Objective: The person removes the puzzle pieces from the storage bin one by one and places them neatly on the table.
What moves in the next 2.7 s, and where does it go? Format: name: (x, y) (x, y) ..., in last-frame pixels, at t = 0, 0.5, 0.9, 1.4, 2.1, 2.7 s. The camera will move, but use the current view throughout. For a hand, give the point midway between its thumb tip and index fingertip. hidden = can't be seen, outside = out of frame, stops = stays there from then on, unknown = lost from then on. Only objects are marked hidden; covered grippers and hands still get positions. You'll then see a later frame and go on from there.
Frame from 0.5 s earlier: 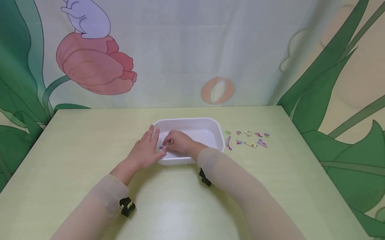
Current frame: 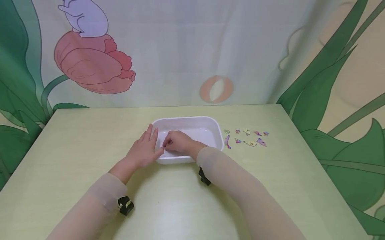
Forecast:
small purple puzzle piece: (164, 147) (177, 134) (188, 134) (208, 132) (228, 133) hidden
right hand: (167, 146) (178, 135) (188, 135) (206, 133) (225, 133) unknown

